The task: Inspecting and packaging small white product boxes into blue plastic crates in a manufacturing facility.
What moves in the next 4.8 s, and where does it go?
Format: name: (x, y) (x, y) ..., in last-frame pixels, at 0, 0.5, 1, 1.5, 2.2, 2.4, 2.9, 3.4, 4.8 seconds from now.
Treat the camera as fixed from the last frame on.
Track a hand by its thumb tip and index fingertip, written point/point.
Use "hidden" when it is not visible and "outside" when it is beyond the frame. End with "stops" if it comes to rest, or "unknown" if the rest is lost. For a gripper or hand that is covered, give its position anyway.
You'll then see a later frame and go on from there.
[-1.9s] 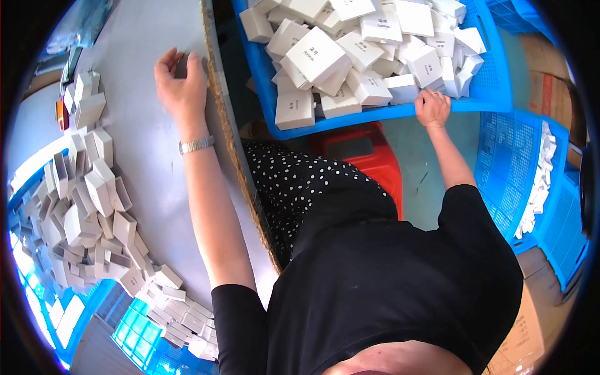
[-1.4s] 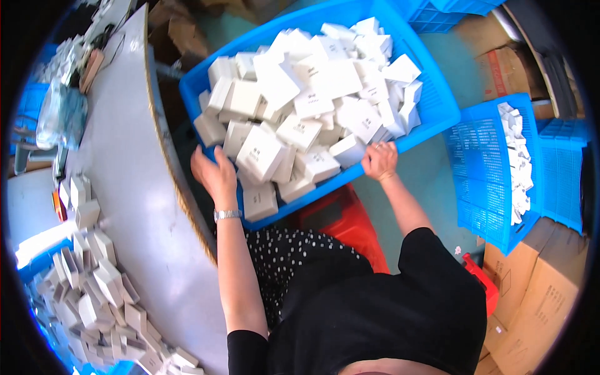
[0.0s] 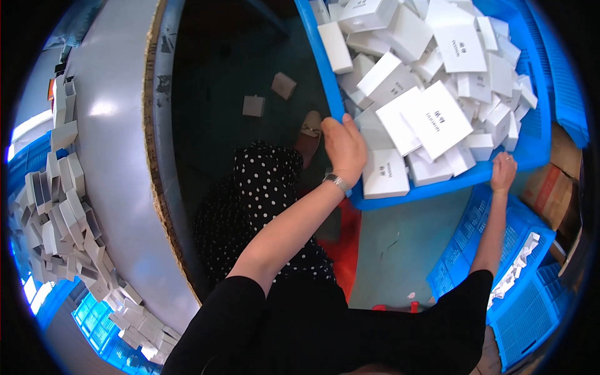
blue crate filled with white boxes: (431, 89) (432, 99) (432, 84) (451, 125) (438, 134) stops
small white product box: (253, 106) (253, 106) (253, 106) (253, 106) (256, 111) (263, 100) (251, 119) outside hidden
small white product box: (283, 85) (283, 85) (283, 85) (283, 85) (283, 85) (283, 85) (274, 98) outside hidden
small white product box: hidden (328, 171) (328, 171) (328, 171) (336, 151) (294, 98) (263, 113) outside hidden
left hand: (346, 114)/(339, 125) (360, 121)/(352, 129) (367, 129)/(360, 133) (310, 93)/(311, 96) (263, 112)/(247, 107) (260, 97)/(262, 95) (236, 125)/(247, 120) outside (472, 18)/outside
right hand: (495, 160)/(496, 163) (477, 169)/(484, 163) (484, 162)/(494, 158) (444, 205)/(442, 199) (329, 164)/(353, 148) (297, 114)/(312, 93) (247, 115)/(266, 102) outside (480, 3)/(497, 3)

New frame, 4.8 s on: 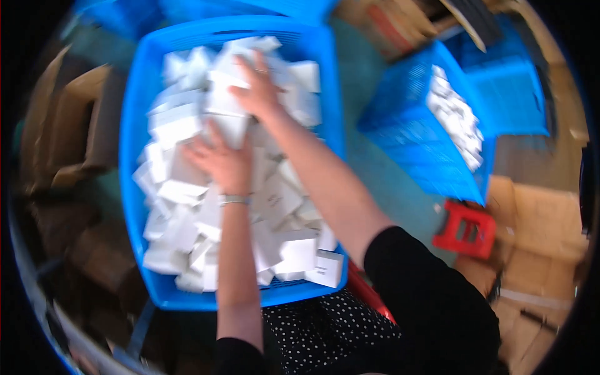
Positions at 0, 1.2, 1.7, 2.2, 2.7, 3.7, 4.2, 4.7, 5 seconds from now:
blue crate filled with white boxes: (234, 164) (228, 162) (254, 159) (260, 157) (287, 158) (299, 124) stops
left hand: (236, 140)/(201, 124) (158, 286)/(150, 286) (226, 292)/(217, 288) (238, 291)/(231, 288) (273, 288)/(273, 285) (255, 282)/(254, 283) (143, 271)/(147, 277) (129, 202)/(131, 205) (113, 145)/(116, 150)
right hand: (220, 95)/(227, 62) (322, 235)/(327, 239) (371, 168)/(373, 173) (366, 241)/(362, 240) (359, 219)/(359, 226) (369, 294)/(370, 295) (277, 260)/(282, 257) (288, 216)/(291, 214) (270, 137)/(274, 144)

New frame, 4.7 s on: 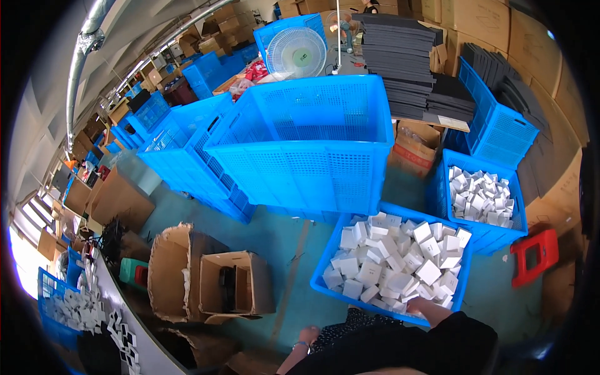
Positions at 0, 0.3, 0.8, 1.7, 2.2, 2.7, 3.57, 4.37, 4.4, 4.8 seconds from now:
empty blue plastic crate: (305, 145) (305, 145) (305, 145) (305, 145) (319, 148) (332, 150) (334, 181) (388, 321) (389, 325) (393, 350)
left hand: (316, 327)/(314, 328) (298, 300)/(298, 303) (262, 273)/(261, 275) (280, 211)/(281, 205) (287, 150)/(281, 138) (277, 110)/(271, 106) (258, 147)/(246, 141) (280, 315)/(282, 314) (283, 319)/(286, 319) (326, 331)/(331, 334)
right hand: (405, 308)/(407, 307) (389, 279)/(392, 280) (338, 312)/(340, 312) (342, 318)/(342, 320) (318, 310)/(321, 309) (323, 298)/(325, 299) (333, 270)/(326, 269) outside outside outside

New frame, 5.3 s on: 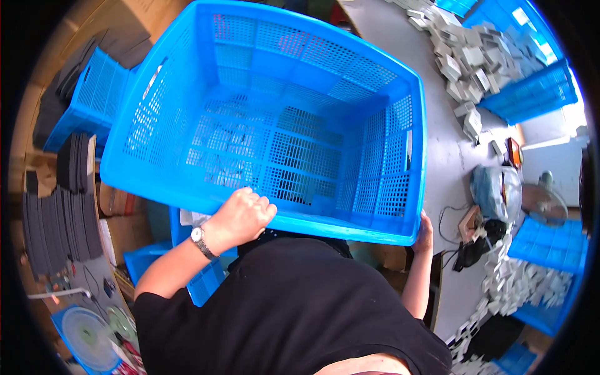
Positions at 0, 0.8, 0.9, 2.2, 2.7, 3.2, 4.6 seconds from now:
empty blue plastic crate: (272, 136) (265, 130) (269, 129) (303, 224) (305, 230) (280, 239) (289, 254)
left hand: (263, 221)/(261, 216) (234, 212)/(234, 210) (223, 211)/(224, 208) (250, 226)/(246, 225) (252, 226)/(248, 226) (250, 239)/(247, 242) (281, 276)/(264, 257)
right hand: (423, 211)/(412, 201) (383, 237)/(386, 218) (372, 251)/(376, 232) (282, 346)/(296, 341) (279, 347)/(293, 343) unknown

